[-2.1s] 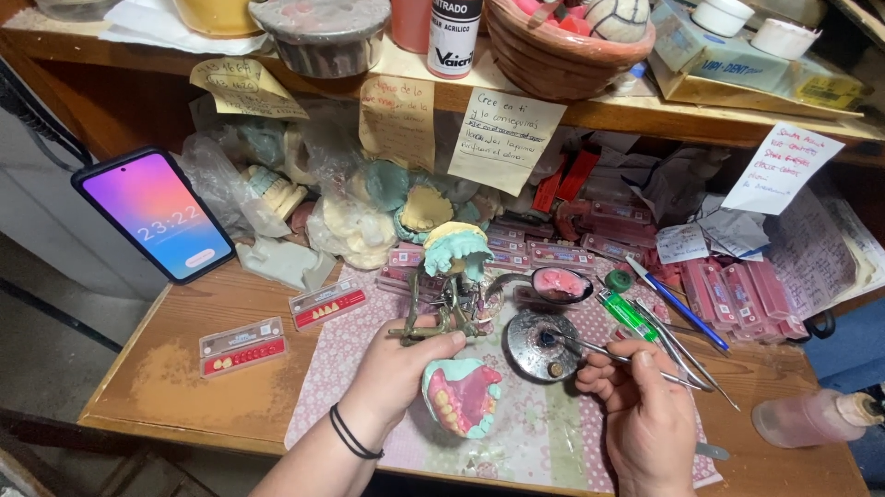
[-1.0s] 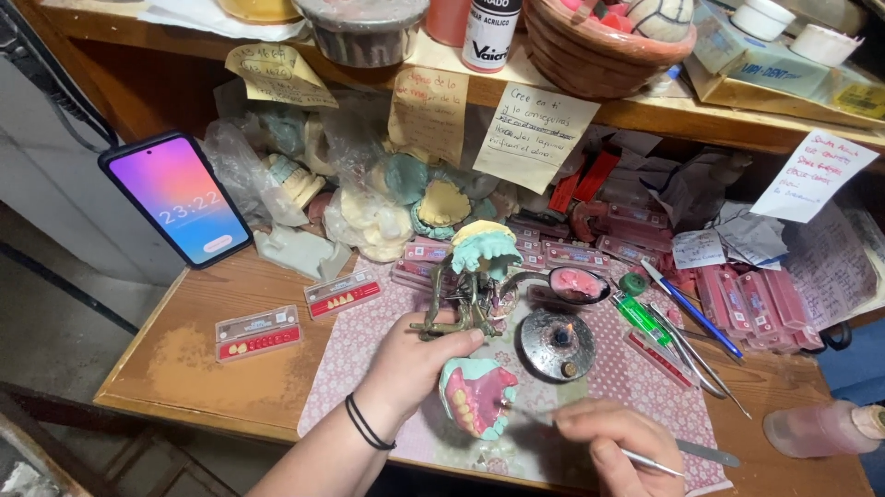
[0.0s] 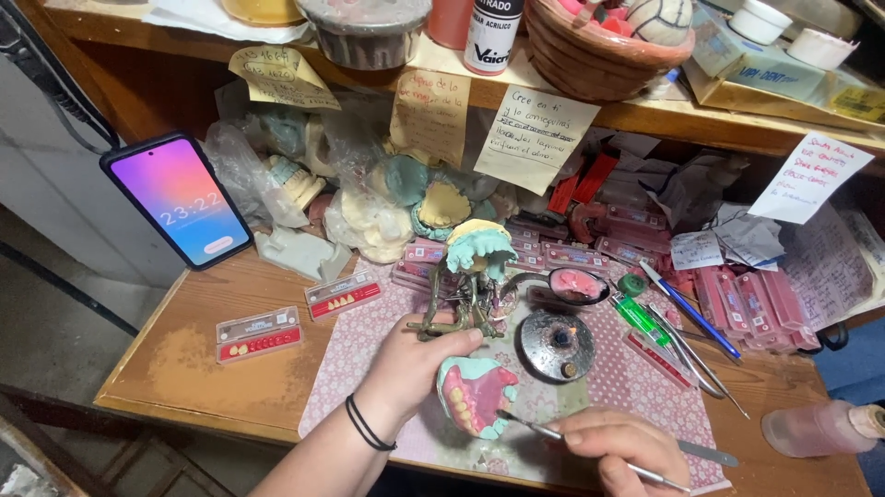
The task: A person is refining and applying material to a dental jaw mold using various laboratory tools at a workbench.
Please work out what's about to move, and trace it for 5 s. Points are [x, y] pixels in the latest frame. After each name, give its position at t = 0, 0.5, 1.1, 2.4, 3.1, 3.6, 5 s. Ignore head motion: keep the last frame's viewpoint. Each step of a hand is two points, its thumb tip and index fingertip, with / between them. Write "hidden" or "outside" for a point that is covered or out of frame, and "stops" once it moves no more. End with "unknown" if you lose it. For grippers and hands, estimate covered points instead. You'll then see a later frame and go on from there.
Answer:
metal wax spatula: [595, 450] [596, 448] [587, 437] [653, 332] [607, 394] [591, 429] [681, 373]
left hand: [479, 335]/[477, 345] [478, 334]/[477, 337] [479, 337]/[479, 342] [474, 334]/[476, 341] [478, 334]/[466, 359] [479, 334]/[480, 347] [473, 329]/[473, 335]
right hand: [603, 457]/[566, 441] [604, 458]/[573, 443] [592, 440]/[557, 425] [671, 326]/[641, 318] [635, 389]/[598, 385] [588, 424]/[557, 418] [661, 352]/[639, 344]

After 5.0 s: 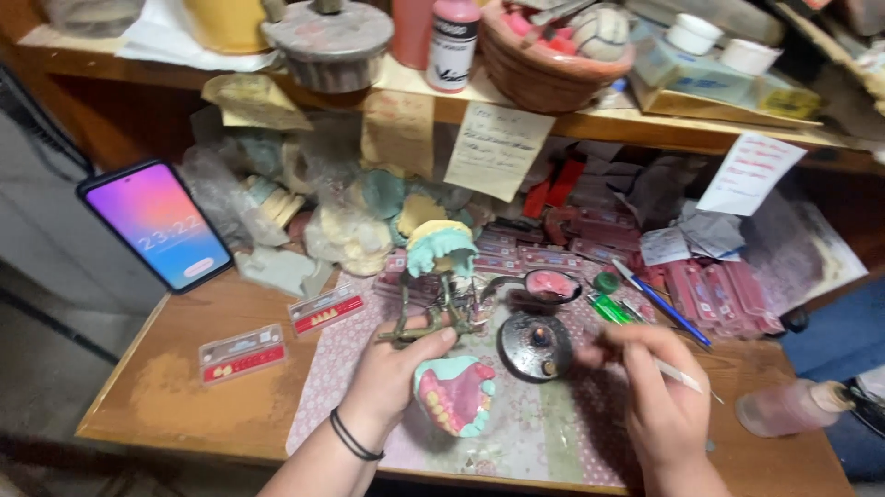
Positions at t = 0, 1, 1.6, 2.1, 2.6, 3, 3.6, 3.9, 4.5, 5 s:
metal articulator with teal dental molds: [441, 326] [425, 463] [447, 403] [457, 408] [474, 410] [469, 422] [466, 428] [467, 430] [465, 425] [458, 434]
metal wax spatula: [650, 362] [561, 398] [591, 437] [633, 422] [626, 393] [552, 423] [537, 426] [536, 425] [546, 422] [493, 352]
left hand: [453, 334]/[454, 340] [418, 467]/[433, 477] [437, 416]/[422, 335] [473, 381]/[465, 321] [506, 367]/[509, 322] [482, 383]/[507, 335] [474, 381]/[498, 330] [471, 381]/[492, 332] [476, 379]/[486, 340] [474, 400]/[480, 340]
right hand: [631, 343]/[610, 337] outside/[556, 417] outside/[561, 469] [610, 404]/[592, 369] [609, 389]/[607, 358] [550, 423]/[568, 431] [534, 427]/[557, 449] [531, 425]/[558, 452] [539, 417]/[558, 441] [466, 384]/[489, 380]

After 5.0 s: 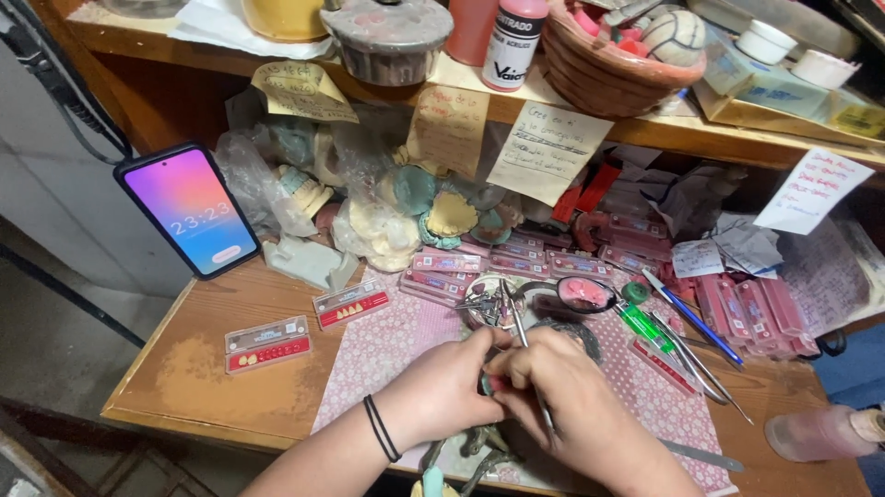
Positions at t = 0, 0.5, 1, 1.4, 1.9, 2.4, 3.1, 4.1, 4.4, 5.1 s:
metal wax spatula: [528, 359] [685, 291] [721, 275] [727, 278] [636, 380] [644, 386] stops
pink alcohol torch bottle: [823, 435] [823, 435] [823, 435] [823, 435] [823, 435] [823, 435] [562, 449] [550, 435] [574, 442] [831, 435]
left hand: [502, 406]/[508, 345] [512, 431]/[520, 358] [510, 435]/[522, 369] [504, 430]/[510, 362] [526, 440]/[525, 383] [523, 432]/[522, 376] [530, 438]/[531, 384] [512, 428]/[522, 387] [519, 431]/[532, 379] [530, 429]/[519, 366]
right hand: [498, 390]/[522, 387] [642, 294]/[646, 285] [687, 268]/[685, 254] [728, 281]/[711, 266] [654, 391]/[644, 376] [790, 426]/[813, 457] [535, 487]/[566, 413] [519, 465]/[555, 404] [548, 470]/[579, 412] [822, 462]/[819, 464]

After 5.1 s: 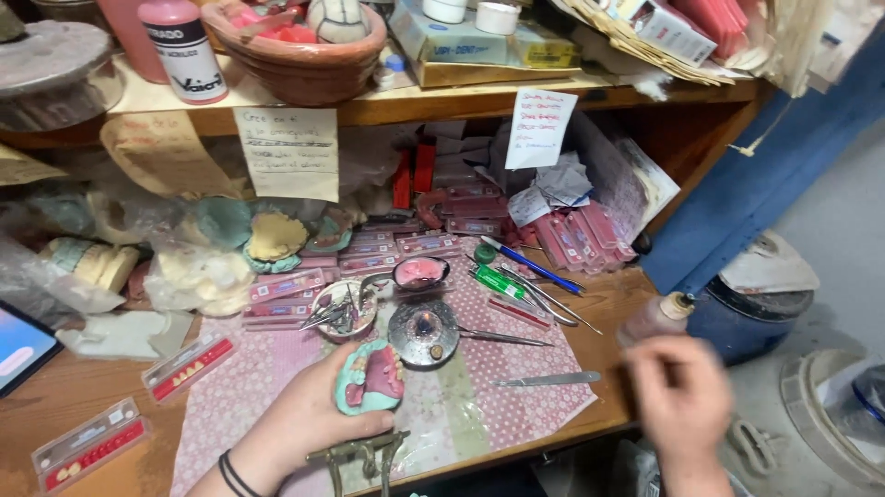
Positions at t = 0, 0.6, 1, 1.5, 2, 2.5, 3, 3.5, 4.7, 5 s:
flat steel scalpel: [548, 380] [510, 376] [363, 417] [351, 414] [349, 405] [343, 401] [326, 419] [330, 421] [332, 418] [336, 415]
left hand: [397, 423]/[384, 364] [394, 423]/[387, 366] [387, 424]/[381, 363] [384, 422]/[380, 365] [382, 423]/[380, 364] [379, 424]/[379, 368] stops
right hand: [640, 350]/[638, 353] [534, 401]/[520, 372] [412, 419]/[398, 401] [407, 415]/[397, 400] [404, 406]/[394, 388] [404, 405]/[396, 384] [405, 416]/[388, 398] [407, 415]/[391, 394] [405, 411]/[391, 393] [401, 407]/[391, 389]

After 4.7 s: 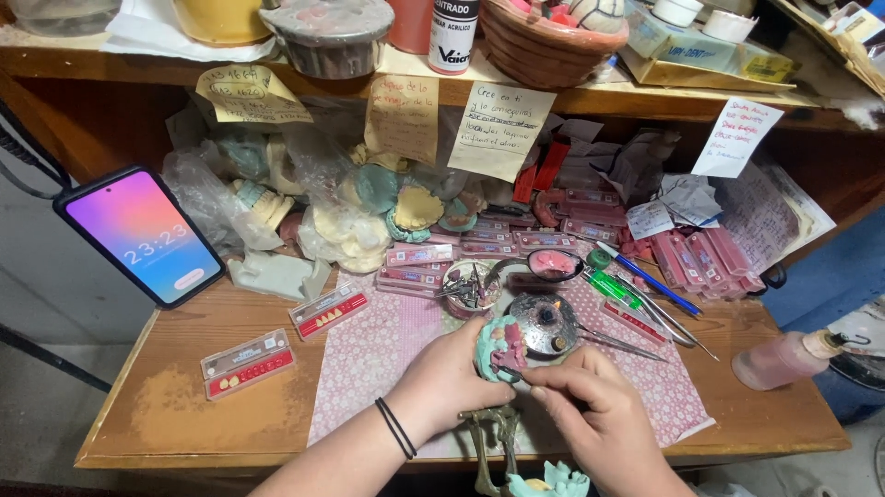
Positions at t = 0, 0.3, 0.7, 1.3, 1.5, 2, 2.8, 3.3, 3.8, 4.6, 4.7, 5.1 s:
metal articulator with teal dental molds: [494, 413] [494, 412] [494, 412] [495, 412] [496, 413] [495, 415] [491, 411] hidden hidden [515, 413] [521, 419] [533, 419]
pink alcohol torch bottle: [783, 360] [783, 360] [783, 360] [783, 360] [783, 360] [783, 360] [783, 360] [783, 360] [783, 360] [783, 360] [783, 360] [710, 397]
flat steel scalpel: [520, 374] [519, 373] [520, 365] [520, 363] [522, 364] [548, 368] [866, 429] outside outside [722, 405] [706, 403] [706, 403]
right hand: [538, 390]/[524, 371] [533, 386]/[524, 367] [530, 380]/[526, 362] [533, 379]/[527, 356] [540, 382]/[532, 359] [529, 378]/[520, 333] [808, 415]/[791, 410] outside outside [752, 392]/[751, 402] [787, 380]/[862, 379] [669, 409]/[718, 374]

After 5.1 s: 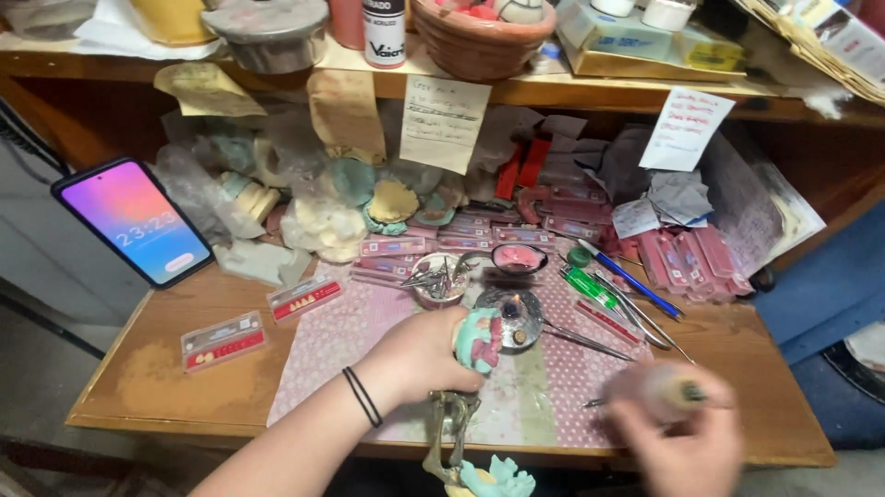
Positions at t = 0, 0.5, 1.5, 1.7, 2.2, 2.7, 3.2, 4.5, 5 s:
pink alcohol torch bottle: [658, 395] [521, 391] [759, 366] stops
flat steel scalpel: [597, 402] [597, 402] [597, 402] [626, 398] [587, 378] [491, 363] [480, 361] [477, 350] [484, 342]
left hand: [480, 389]/[476, 354] [479, 389]/[475, 348] [476, 383]/[481, 346] [478, 386]/[476, 353] [471, 384]/[469, 349] [471, 379]/[470, 338] stops
right hand: [610, 405]/[665, 371] [495, 422]/[526, 359] [742, 378]/[808, 358] [658, 399]/[646, 395] [600, 399]/[582, 383] [507, 382]/[510, 376] [500, 379]/[505, 382] [495, 369]/[505, 374] [489, 356]/[475, 328]

